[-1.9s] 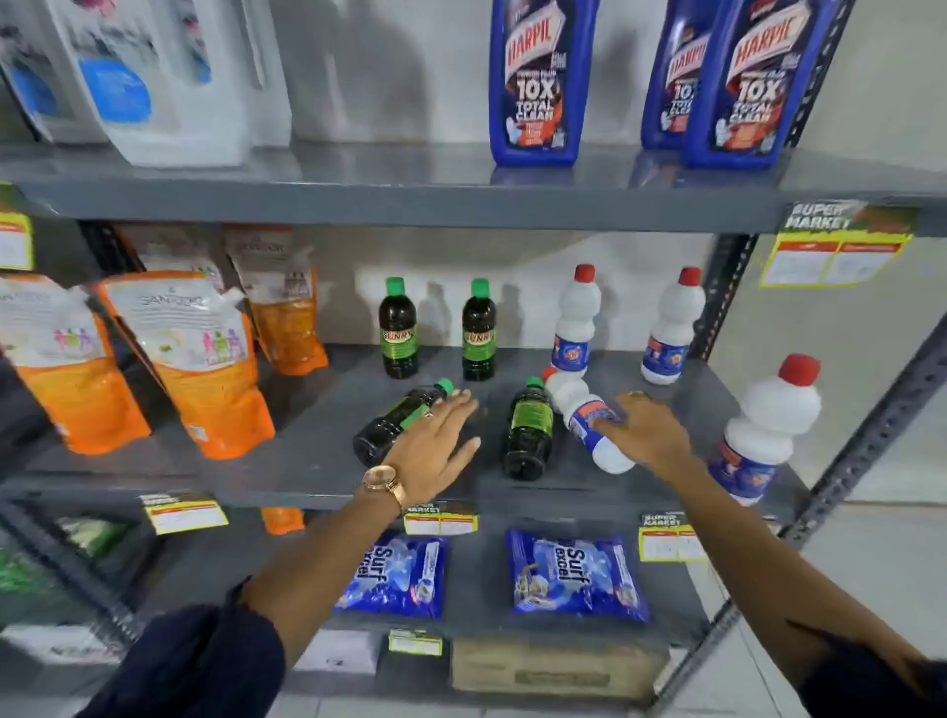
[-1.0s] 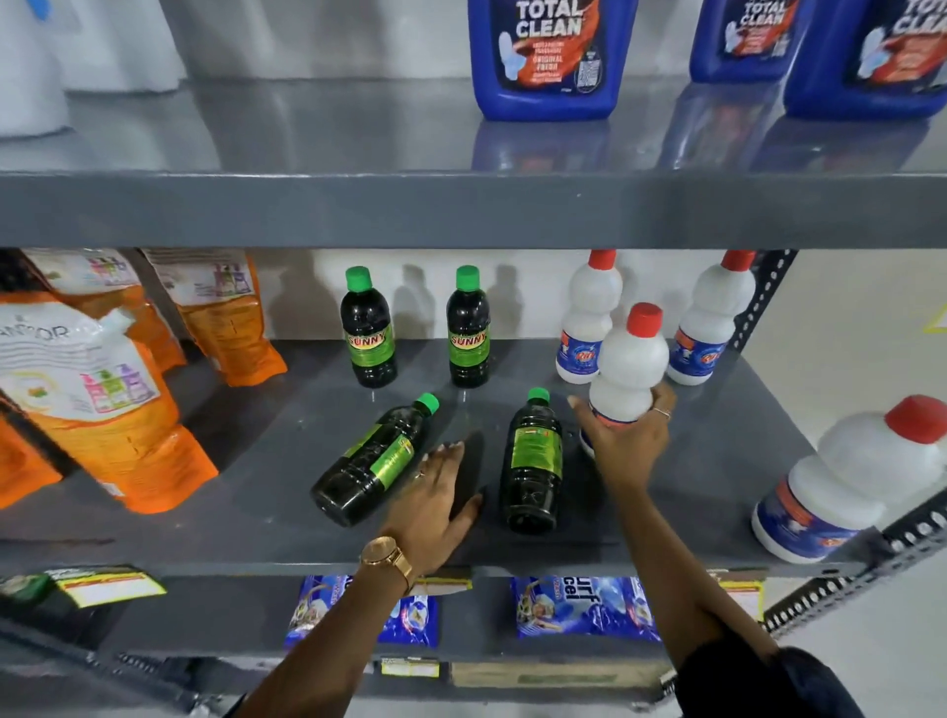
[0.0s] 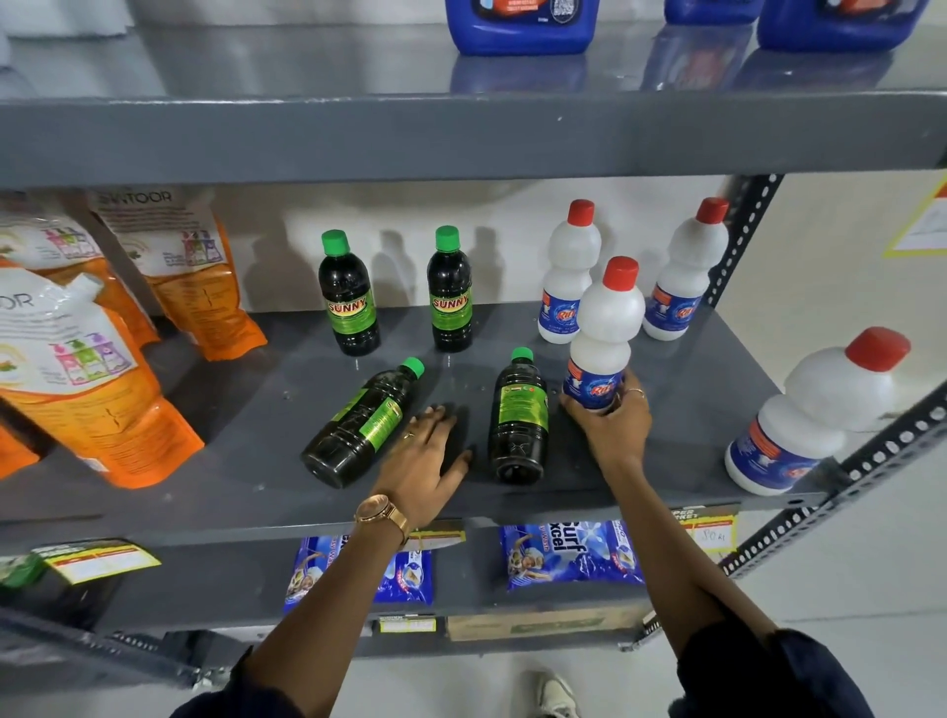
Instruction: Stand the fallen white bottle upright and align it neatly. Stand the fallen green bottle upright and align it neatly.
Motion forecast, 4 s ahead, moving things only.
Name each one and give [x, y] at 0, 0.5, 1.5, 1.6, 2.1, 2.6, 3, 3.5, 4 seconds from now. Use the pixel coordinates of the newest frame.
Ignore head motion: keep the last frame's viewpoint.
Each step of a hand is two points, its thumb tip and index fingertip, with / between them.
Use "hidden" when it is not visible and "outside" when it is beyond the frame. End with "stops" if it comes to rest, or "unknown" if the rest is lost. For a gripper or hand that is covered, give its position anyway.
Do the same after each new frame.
white bottle with red cap: [604, 338] [631, 391] [655, 424] stops
dark green Sunny bottle: [519, 417] [519, 417] [519, 417] [519, 417] [511, 414] [491, 345] [487, 349] [472, 350] [477, 402]
left hand: [468, 451]/[452, 411] [467, 453]/[451, 416] [467, 458]/[451, 421] [464, 474]/[453, 430] [298, 443]/[296, 422] [300, 433]/[301, 410] [300, 436]/[299, 412] stops
right hand: [563, 396]/[608, 367] [583, 455]/[627, 427] [612, 503]/[682, 477] [573, 559]/[602, 531] [482, 407]/[525, 419] [445, 370]/[503, 346] [443, 395]/[496, 369] [431, 396]/[487, 366] [433, 453]/[484, 426]

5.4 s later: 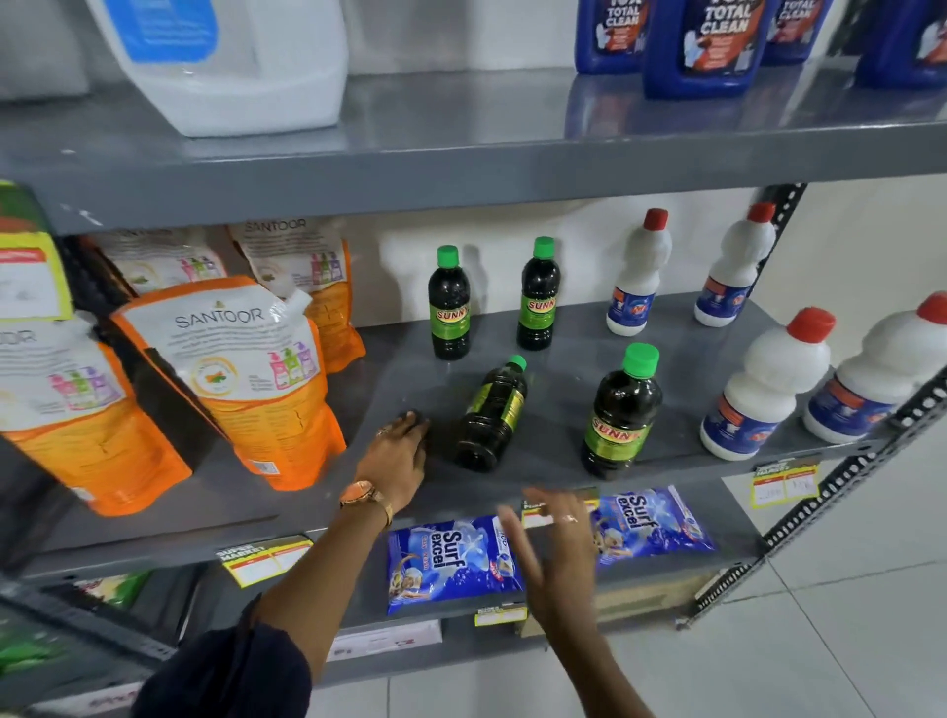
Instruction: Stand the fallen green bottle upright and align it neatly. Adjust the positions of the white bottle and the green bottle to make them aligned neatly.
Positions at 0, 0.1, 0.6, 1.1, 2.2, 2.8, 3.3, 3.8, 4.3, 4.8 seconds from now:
dark green Sunny bottle: [493, 415] [493, 415] [488, 388] [488, 364] [474, 360] [481, 426] [475, 429] [471, 428] [469, 430] [461, 429]
left hand: [419, 441]/[424, 412] [414, 445]/[418, 417] [411, 441]/[408, 413] [409, 442]/[405, 411] [409, 441]/[405, 412] [410, 444]/[405, 415] [434, 494]/[416, 431] [500, 496]/[454, 448] [497, 501]/[459, 456] [631, 575]/[557, 493]
right hand: [508, 507]/[528, 488] [478, 445]/[515, 442] [454, 418]/[498, 402] [458, 404]/[507, 367] [438, 407]/[488, 381] [446, 482]/[488, 447] [533, 485]/[601, 458] [595, 487]/[611, 446] [598, 490]/[612, 437] [732, 453]/[733, 462]

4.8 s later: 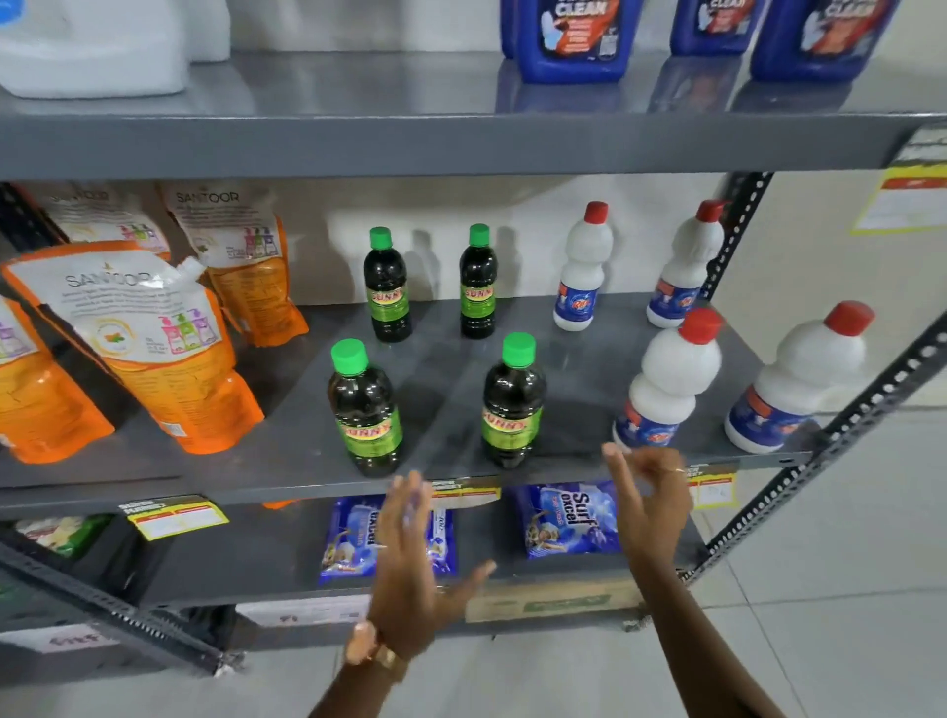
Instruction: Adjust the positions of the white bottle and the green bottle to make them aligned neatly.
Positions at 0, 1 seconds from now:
left hand: [493, 561]/[430, 474] [544, 471]/[458, 418]
right hand: [610, 450]/[626, 461] [637, 461]/[656, 423]

